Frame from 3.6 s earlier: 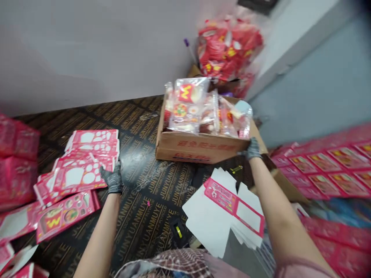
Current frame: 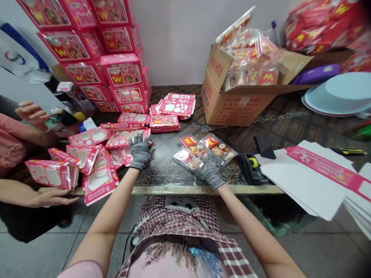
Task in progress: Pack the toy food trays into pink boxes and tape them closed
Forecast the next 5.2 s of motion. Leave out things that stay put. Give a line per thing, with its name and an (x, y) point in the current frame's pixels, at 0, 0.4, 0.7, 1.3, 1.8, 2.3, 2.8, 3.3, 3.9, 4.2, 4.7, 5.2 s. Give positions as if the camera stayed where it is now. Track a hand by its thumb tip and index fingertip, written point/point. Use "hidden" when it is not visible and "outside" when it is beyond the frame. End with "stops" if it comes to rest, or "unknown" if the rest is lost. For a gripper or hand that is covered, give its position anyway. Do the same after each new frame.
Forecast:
clear toy food tray: (195, 148) (202, 138) (204, 135) (204, 135) (206, 148) (214, 150) (221, 149) (227, 160) (211, 159) (210, 158) (232, 155) (221, 169)
pink window box: (119, 126) (117, 123) (179, 150) (187, 159) (172, 168) (171, 167) (182, 155) (183, 164) (173, 156) (174, 154) (193, 160) (187, 164)
left hand: (156, 146)/(150, 138) (131, 124)/(130, 121) (165, 152)/(167, 142) (186, 177)/(185, 152) (180, 181)/(181, 157) (176, 179)/(179, 156) (187, 171)/(178, 143) (188, 180)/(191, 153) (186, 182)/(189, 154) (176, 170)/(183, 149) (192, 177)/(199, 150) (187, 180)/(198, 157)
right hand: (196, 164)/(200, 153) (200, 157)/(200, 150) (191, 155)/(195, 147) (201, 153)/(202, 153) (209, 150)/(216, 141) (215, 144)/(225, 141) (236, 153)/(244, 130) (242, 156)/(245, 136) (216, 160)/(221, 144) (218, 156)/(224, 142) (245, 153)/(250, 142) (222, 171)/(226, 155)

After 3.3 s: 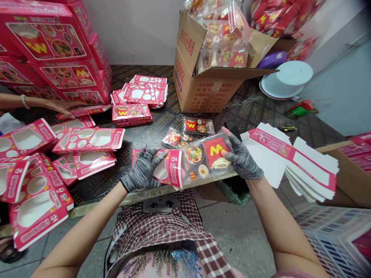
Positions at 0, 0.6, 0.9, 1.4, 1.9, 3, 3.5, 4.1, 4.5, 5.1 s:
clear toy food tray: (204, 158) (187, 158) (186, 156) (207, 150) (198, 163) (199, 170) (202, 167) (208, 183) (211, 187) (205, 172)
pink window box: (158, 167) (145, 158) (147, 155) (169, 158) (163, 162) (161, 168) (161, 168) (161, 172) (164, 174) (160, 161)
left hand: (165, 183)/(165, 151) (163, 185)/(164, 152) (151, 171)/(157, 146) (169, 177)/(174, 145) (165, 180)/(174, 152) (167, 164)/(172, 157) (164, 184)/(169, 154) (169, 189)/(175, 162) (168, 190)/(179, 166) (166, 177)/(170, 149)
right hand: (218, 152)/(220, 129) (192, 158)/(196, 138) (194, 152)/(200, 135) (220, 147)/(223, 133) (199, 163)/(201, 146) (194, 167)/(193, 157) (196, 160)/(195, 154) (195, 180)/(190, 174) (200, 185)/(193, 176) (204, 168)/(205, 150)

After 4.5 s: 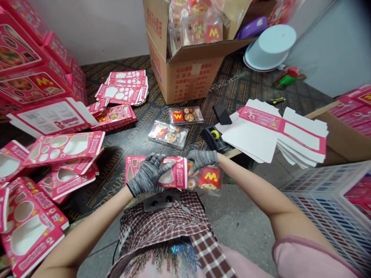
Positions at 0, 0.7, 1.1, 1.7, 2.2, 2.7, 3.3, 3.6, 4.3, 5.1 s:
clear toy food tray: (204, 176) (196, 162) (204, 182) (171, 150) hidden hidden hidden hidden hidden hidden
pink window box: (157, 172) (150, 160) (157, 173) (161, 156) (167, 150) (168, 156) (173, 160) (175, 162) (181, 154) (181, 153)
left hand: (164, 187)/(171, 161) (160, 175)/(159, 146) (164, 191)/(174, 166) (170, 175)/(167, 142) (149, 138)/(155, 138) (154, 147)/(150, 139) (158, 153)/(160, 154) (165, 164)/(170, 158) (171, 156)/(184, 148) (172, 154)/(180, 145)
right hand: (193, 176)/(187, 168) (194, 158)/(194, 139) (189, 171)/(181, 161) (176, 147)/(175, 130) (168, 143)/(170, 136) unknown

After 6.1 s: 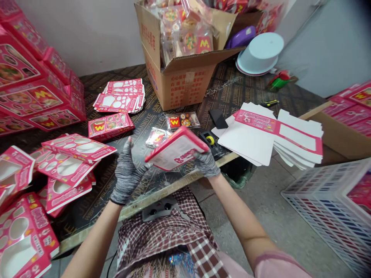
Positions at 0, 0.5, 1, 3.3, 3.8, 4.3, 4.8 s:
pink window box: (177, 151) (169, 158) (172, 159) (110, 123) (107, 120) stops
pink window box: (79, 147) (79, 147) (79, 147) (79, 147) (79, 147) (81, 150) (150, 168)
left hand: (154, 162)/(133, 136) (158, 154)/(167, 144) (166, 159)/(171, 151) (119, 122)/(118, 121) (133, 125)/(136, 126) (100, 158)/(100, 154) (177, 178)/(166, 160)
right hand: (188, 147)/(183, 148) (216, 143)/(216, 140) (221, 149)/(223, 149) unknown

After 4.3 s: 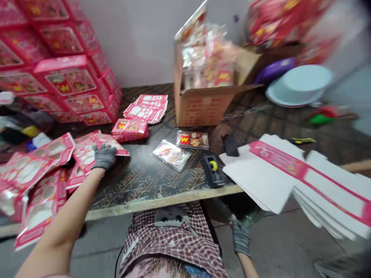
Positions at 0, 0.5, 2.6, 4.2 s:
clear toy food tray: (172, 154) (172, 154) (204, 142) (217, 159)
pink window box: (107, 145) (151, 175) (176, 163) (192, 171)
left hand: (117, 155)/(118, 152) (171, 192)/(167, 172) (184, 178)/(171, 151) (199, 190)/(189, 158)
right hand: (235, 212)/(231, 221) (213, 177)/(221, 165) (197, 152)/(216, 143) (231, 162)/(230, 144)

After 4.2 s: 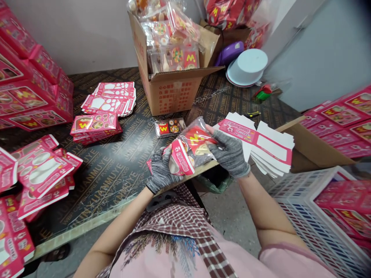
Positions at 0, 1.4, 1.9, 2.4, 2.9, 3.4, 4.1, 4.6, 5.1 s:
clear toy food tray: (196, 143) (181, 145) hidden hidden hidden hidden hidden hidden hidden
pink window box: (174, 159) (175, 154) (173, 159) (167, 160) (170, 164) (170, 167) (177, 165) (174, 169) (177, 168)
left hand: (183, 175)/(169, 147) (185, 172)/(173, 146) (161, 153)/(165, 148) (156, 150)/(157, 145) (158, 160)/(159, 156) (161, 163)/(160, 160) (168, 170)/(168, 155) (164, 175)/(166, 162) (164, 175)/(173, 159)
right hand: (208, 144)/(205, 127) (184, 154)/(179, 142) (180, 145)/(179, 142) unknown

